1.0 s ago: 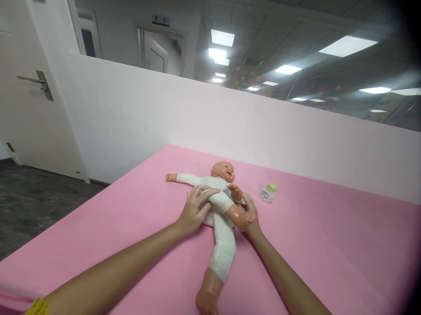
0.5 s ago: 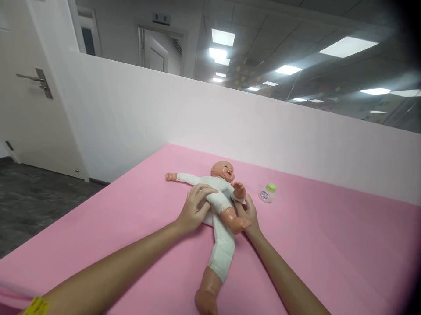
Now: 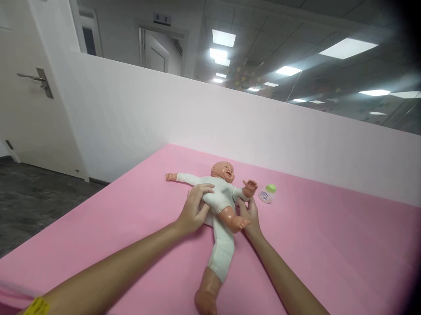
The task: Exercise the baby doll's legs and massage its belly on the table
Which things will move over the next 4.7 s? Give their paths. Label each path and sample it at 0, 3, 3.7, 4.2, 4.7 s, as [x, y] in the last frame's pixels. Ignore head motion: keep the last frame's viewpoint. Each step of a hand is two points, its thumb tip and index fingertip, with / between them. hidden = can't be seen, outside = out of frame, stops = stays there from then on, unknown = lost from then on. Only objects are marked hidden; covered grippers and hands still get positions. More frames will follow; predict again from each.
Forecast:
baby doll in white suit: [218, 197] [209, 194] [214, 196] stops
left hand: [206, 204]/[214, 194] [192, 174]/[187, 176] [207, 183]/[205, 175] stops

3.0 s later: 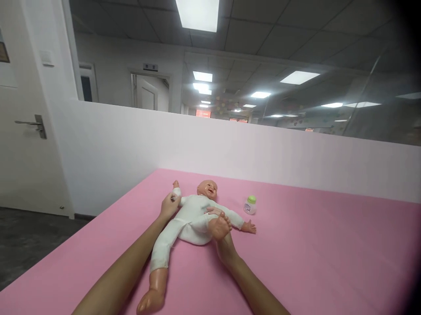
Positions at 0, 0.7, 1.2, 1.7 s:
left hand: [181, 196]/[176, 199] [193, 203]/[192, 195] stops

